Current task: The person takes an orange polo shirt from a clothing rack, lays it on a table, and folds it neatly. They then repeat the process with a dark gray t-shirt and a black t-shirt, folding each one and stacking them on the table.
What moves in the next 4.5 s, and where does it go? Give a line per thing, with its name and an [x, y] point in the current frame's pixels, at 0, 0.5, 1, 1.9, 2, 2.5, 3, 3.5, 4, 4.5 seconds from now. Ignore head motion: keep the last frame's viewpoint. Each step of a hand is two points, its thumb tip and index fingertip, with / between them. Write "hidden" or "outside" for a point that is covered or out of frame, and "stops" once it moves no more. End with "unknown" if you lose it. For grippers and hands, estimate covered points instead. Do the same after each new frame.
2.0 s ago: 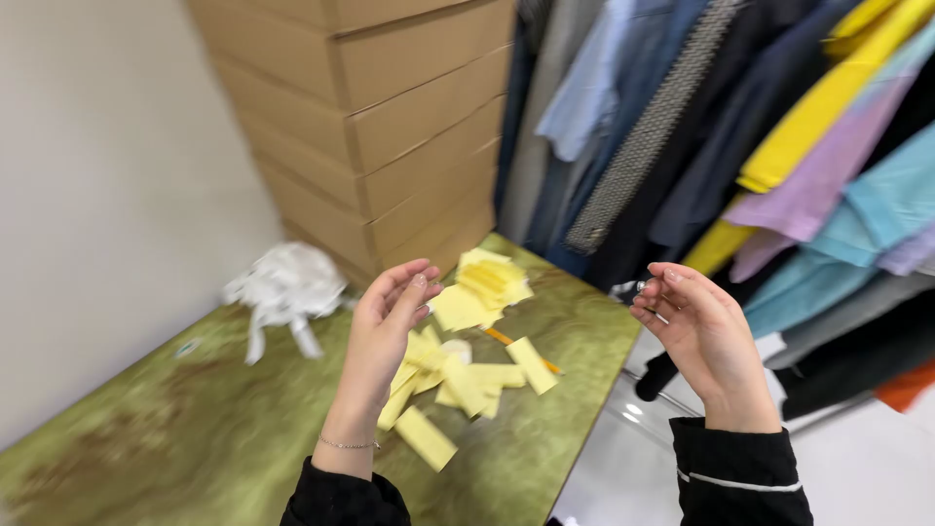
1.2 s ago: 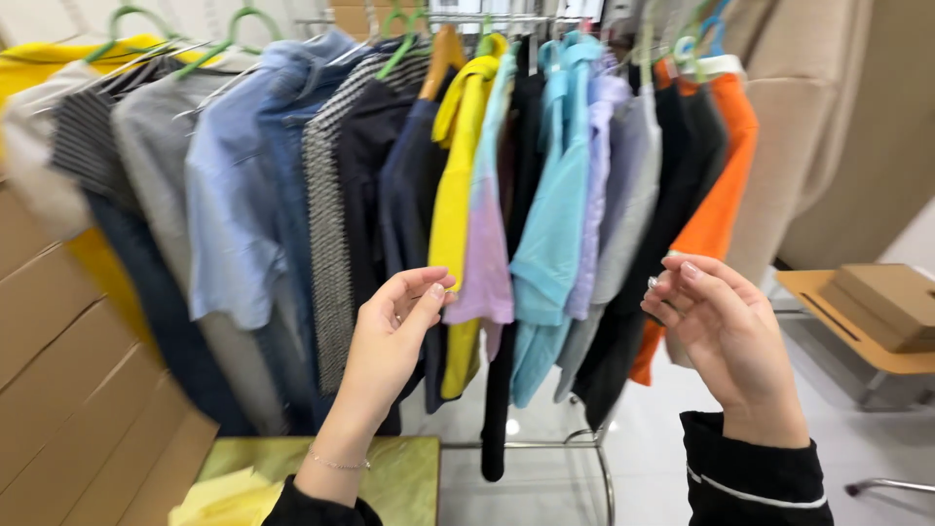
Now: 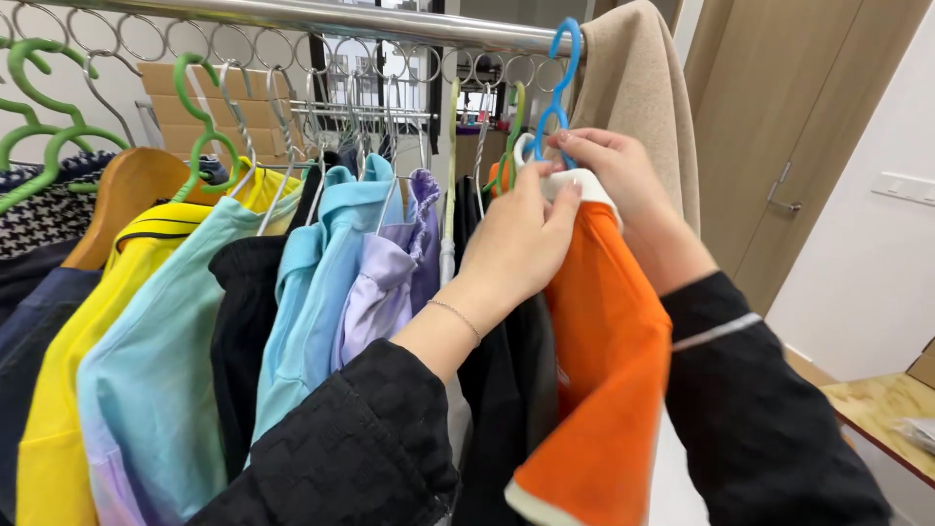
orange polo shirt: [602, 358] [661, 462] [571, 458] [470, 416] [457, 452] outside outside outside outside hidden
blue plastic hanger: [552, 129] [565, 192] [667, 284] [520, 215] [520, 215] hidden hidden hidden hidden hidden
left hand: [573, 186]/[553, 173] [717, 376]/[654, 361] [607, 392]/[548, 410] [487, 320]/[455, 361] [467, 349]/[427, 388] outside unknown
right hand: [556, 135]/[551, 138] [573, 222]/[570, 226] [585, 231]/[576, 250] [533, 190]/[543, 168] [565, 233]/[570, 214] outside outside outside outside unknown

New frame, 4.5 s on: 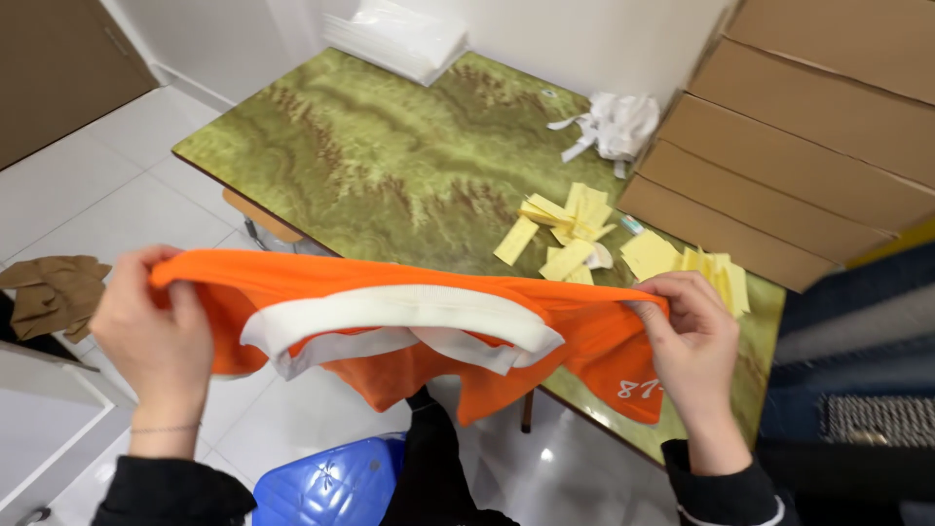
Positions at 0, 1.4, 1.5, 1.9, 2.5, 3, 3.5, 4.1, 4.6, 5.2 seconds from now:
orange polo shirt: [424, 333] [420, 170] [421, 177] [413, 176] [417, 159] [414, 172] [397, 206] [379, 189] [397, 209] [384, 188]
left hand: [170, 286]/[177, 261] [383, 90]/[373, 96] [385, 100]/[376, 105] [389, 127]/[373, 134] [429, 98]/[418, 114] [416, 123]/[423, 125] [287, 188]/[276, 192] [259, 202]/[251, 209] [257, 210]/[248, 214] [312, 136]/[310, 143]
right hand: [640, 295]/[636, 294] [519, 136]/[528, 144] [518, 143]/[527, 151] [475, 156]/[487, 163] [485, 120]/[489, 134] [466, 156]/[470, 159] [432, 301]/[444, 318] [457, 348]/[467, 341] [441, 325]/[454, 341] [408, 185]/[422, 173]

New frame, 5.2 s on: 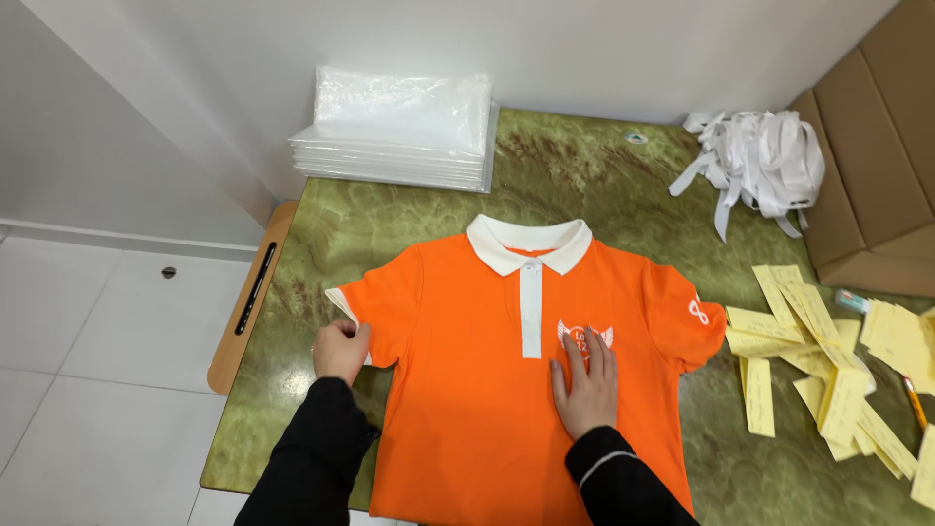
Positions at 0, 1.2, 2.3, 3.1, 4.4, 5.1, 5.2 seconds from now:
orange polo shirt: [526, 380] [547, 383] [526, 377] [524, 383] [525, 410] [529, 434] [529, 446]
left hand: [364, 330]/[363, 340] [459, 313]/[438, 277] [576, 294]/[612, 320] [420, 286]/[396, 283] [411, 341]/[413, 329] [411, 385]/[422, 363] [400, 410]/[415, 399]
right hand: [557, 362]/[566, 337] [687, 333]/[720, 298] [608, 334]/[625, 301] [630, 299]/[652, 286] [636, 343]/[633, 335] [638, 386]/[632, 376] [644, 417]/[634, 411]

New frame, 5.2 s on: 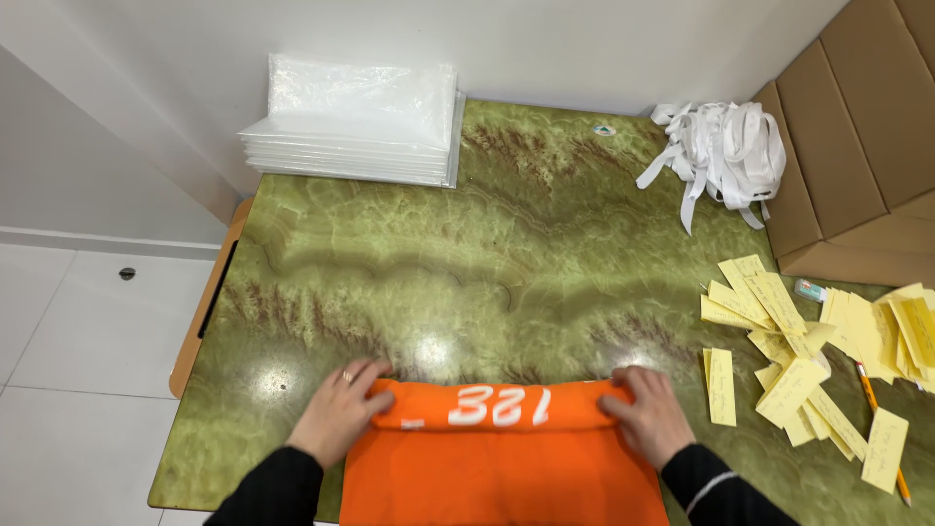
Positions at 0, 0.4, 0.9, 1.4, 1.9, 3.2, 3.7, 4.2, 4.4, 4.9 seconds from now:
orange polo shirt: [501, 446] [501, 464] [501, 481] [496, 476] [495, 493] [475, 457] [554, 457] [571, 430] [584, 460] [569, 428]
left hand: [369, 414]/[384, 403] [394, 436]/[387, 391] [388, 469]/[370, 462] [356, 439]/[370, 415] [381, 491]/[377, 451] [346, 499]/[337, 472] [571, 461]/[556, 457] [672, 448]/[669, 443] [651, 419]/[663, 434] [548, 514]/[590, 460]
right hand: [616, 411]/[606, 405] [606, 432]/[600, 379] [611, 476]/[626, 476] [625, 444]/[618, 418] [601, 478]/[608, 446] [564, 478]/[561, 432] [509, 454]/[501, 443] [582, 482]/[571, 476] [667, 481]/[654, 474] [630, 420]/[623, 411]

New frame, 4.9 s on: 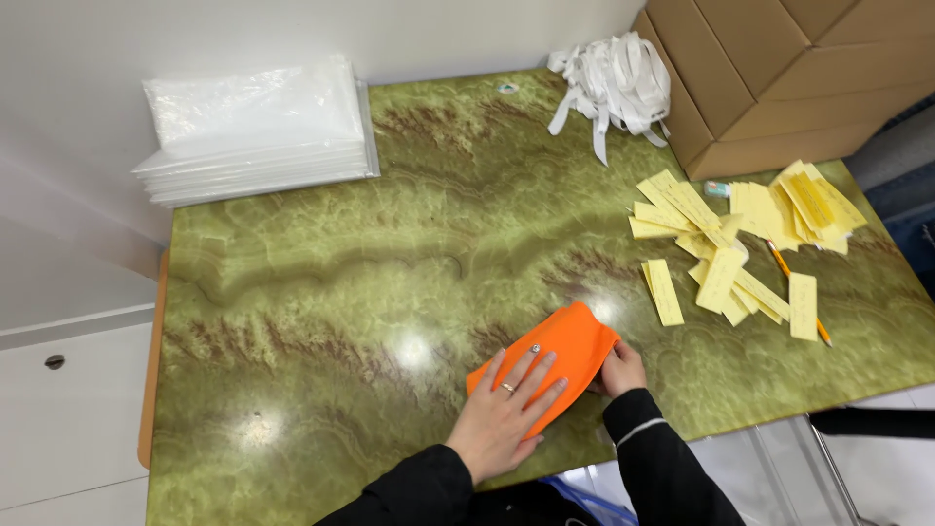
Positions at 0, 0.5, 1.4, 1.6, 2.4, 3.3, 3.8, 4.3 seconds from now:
orange polo shirt: [546, 365] [481, 217] [393, 100] stops
left hand: [543, 440]/[566, 380] [500, 266]/[487, 208] [443, 139]/[418, 105] [465, 226]/[453, 204] [681, 282]/[681, 253] outside unknown
right hand: [597, 341]/[591, 336] [522, 240]/[517, 229] [533, 194]/[524, 189] [591, 219]/[578, 210] outside outside unknown

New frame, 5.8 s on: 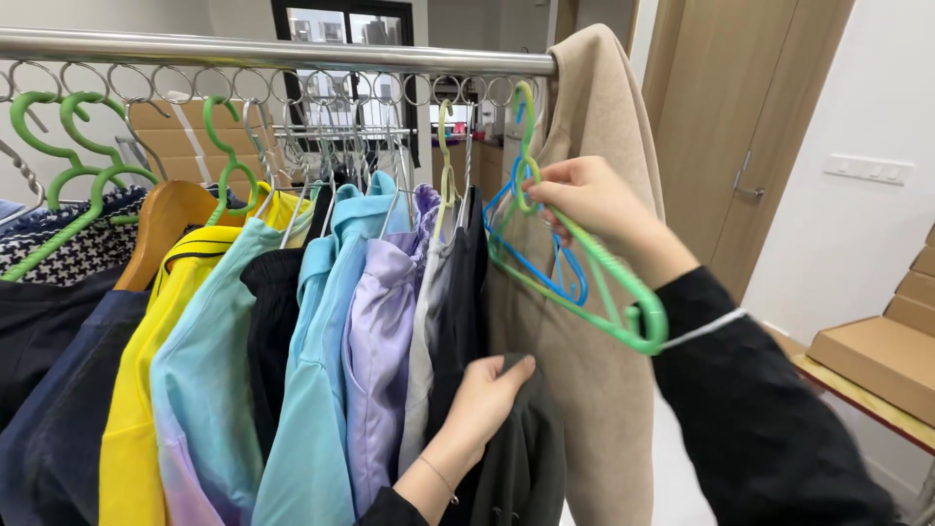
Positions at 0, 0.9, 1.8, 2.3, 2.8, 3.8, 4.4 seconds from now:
dark gray t-shirt: [520, 453] [480, 466] outside outside outside hidden hidden
green plastic hanger: [570, 263] [501, 215] hidden hidden hidden hidden hidden
left hand: [532, 359]/[536, 382] [475, 362]/[483, 360] outside outside unknown
right hand: [533, 195]/[522, 200] [516, 335]/[516, 333] outside outside outside unknown

